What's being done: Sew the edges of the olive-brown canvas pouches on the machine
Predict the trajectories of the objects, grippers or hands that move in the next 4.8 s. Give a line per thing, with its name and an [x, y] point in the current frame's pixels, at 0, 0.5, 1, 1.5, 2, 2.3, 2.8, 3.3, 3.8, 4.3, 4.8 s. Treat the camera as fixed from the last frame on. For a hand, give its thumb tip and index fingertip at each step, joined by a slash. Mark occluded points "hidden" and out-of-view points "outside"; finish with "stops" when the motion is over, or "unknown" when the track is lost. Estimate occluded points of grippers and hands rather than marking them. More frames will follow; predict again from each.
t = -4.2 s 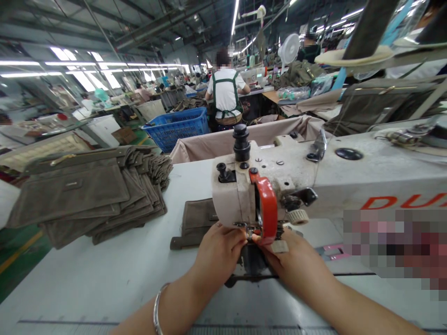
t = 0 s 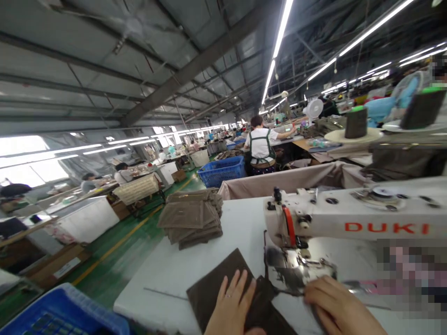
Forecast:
olive-brown canvas pouch: [234, 293] [233, 298] [286, 329] outside outside outside [251, 266] [255, 270] [255, 272] [255, 271] [258, 268]
left hand: [254, 321]/[257, 288] [253, 302]/[258, 298] [273, 318]/[274, 311] [278, 330]/[275, 322] [276, 328]/[276, 330] [272, 324]/[274, 330] [276, 245]/[277, 240] [282, 269]/[290, 264] [284, 270]/[293, 267] [282, 269]/[291, 266] [293, 287]/[292, 266]
right hand: [318, 306]/[306, 310] [360, 310]/[343, 295] [305, 333]/[304, 326] outside outside outside [291, 281]/[284, 279] [298, 294]/[286, 282] [299, 298]/[287, 286] [299, 294]/[287, 284] [348, 294]/[315, 282]

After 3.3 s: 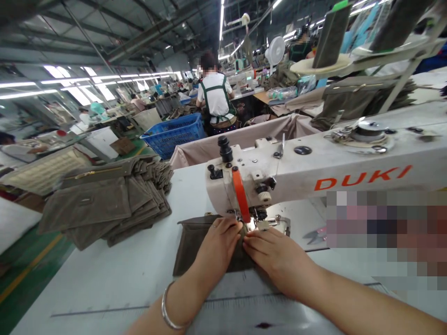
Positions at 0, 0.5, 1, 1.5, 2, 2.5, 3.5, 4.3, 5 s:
olive-brown canvas pouch: [208, 246] [208, 248] [208, 247] [211, 244] [212, 244] [211, 244] [207, 232] [209, 230] [207, 215]
left hand: [238, 235]/[246, 227] [240, 237]/[249, 230] [238, 236]/[247, 230] [248, 252]/[248, 231] [235, 263]/[253, 244] [234, 259]/[250, 244] [242, 243]/[253, 237] [241, 251]/[250, 251] [240, 232]/[246, 231]
right hand: [253, 257]/[241, 247] [254, 259]/[243, 250] [254, 256]/[243, 248] [299, 245]/[270, 244] [266, 245]/[262, 246] [266, 253]/[262, 259] [261, 265]/[248, 262] [269, 255]/[256, 258] [261, 246]/[248, 238]

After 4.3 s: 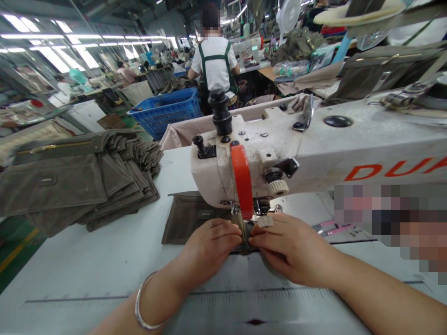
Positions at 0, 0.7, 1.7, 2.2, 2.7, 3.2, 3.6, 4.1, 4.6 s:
olive-brown canvas pouch: [199, 220] [198, 203] [200, 252] [230, 277] [218, 277] [230, 277] [218, 273] [224, 270] [226, 271]
left hand: [234, 243]/[245, 243] [234, 222]/[241, 221] [233, 222]/[242, 221] [227, 239]/[241, 223] [195, 244]/[188, 216] [208, 262]/[192, 233] [196, 248]/[191, 214] [248, 331]/[266, 322] outside/[271, 330]
right hand: [266, 249]/[251, 251] [257, 238]/[243, 228] [259, 240]/[244, 233] [263, 241]/[245, 234] [258, 295]/[243, 285] [250, 314]/[226, 281] [246, 254]/[248, 249] outside outside

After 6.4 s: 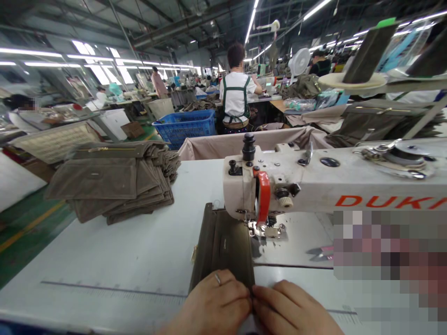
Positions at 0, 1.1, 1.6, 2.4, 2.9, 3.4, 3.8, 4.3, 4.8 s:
olive-brown canvas pouch: [223, 253] [220, 218] [218, 216] [213, 200] [212, 201] [206, 265] [211, 259] [211, 259] [209, 236]
left hand: [251, 305]/[252, 311] [246, 240]/[248, 242] [247, 242]/[251, 245] [238, 228]/[246, 228] [237, 226]/[243, 226] [254, 305]/[254, 262] [247, 284]/[256, 267] [246, 285]/[255, 271] [242, 262]/[252, 248]

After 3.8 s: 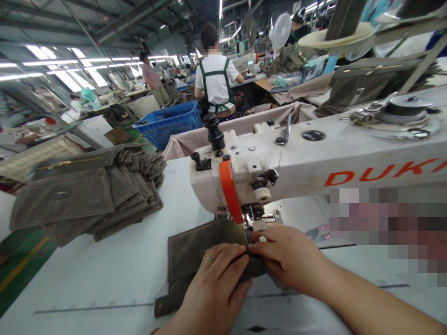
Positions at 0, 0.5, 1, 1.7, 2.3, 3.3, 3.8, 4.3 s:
olive-brown canvas pouch: [206, 261] [205, 261] [202, 236] [202, 209] [201, 225] [198, 223] [196, 221] [198, 218]
left hand: [246, 279]/[253, 260] [244, 280]/[252, 264] [239, 257]/[247, 242] [225, 232]/[233, 227] [234, 240]/[241, 235] [238, 238]/[245, 236] [236, 234]/[245, 234] [237, 222]/[242, 227]
right hand: [264, 253]/[252, 257] [261, 255]/[251, 258] [263, 247]/[244, 238] [264, 227]/[263, 231] [252, 234]/[251, 240] [253, 237]/[251, 243] [255, 235]/[243, 234] [257, 229]/[249, 228]

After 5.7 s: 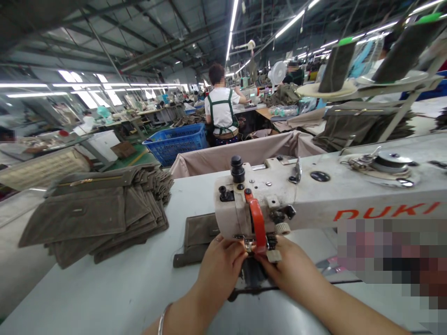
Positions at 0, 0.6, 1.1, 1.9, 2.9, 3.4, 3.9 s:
olive-brown canvas pouch: [205, 240] outside outside outside outside outside outside
pink thread snips: [330, 266] [330, 266] [330, 266] [330, 266] [303, 332] outside outside
left hand: [242, 252]/[247, 254] outside outside outside outside outside outside
right hand: [263, 254]/[254, 253] outside/[236, 322] outside outside unknown

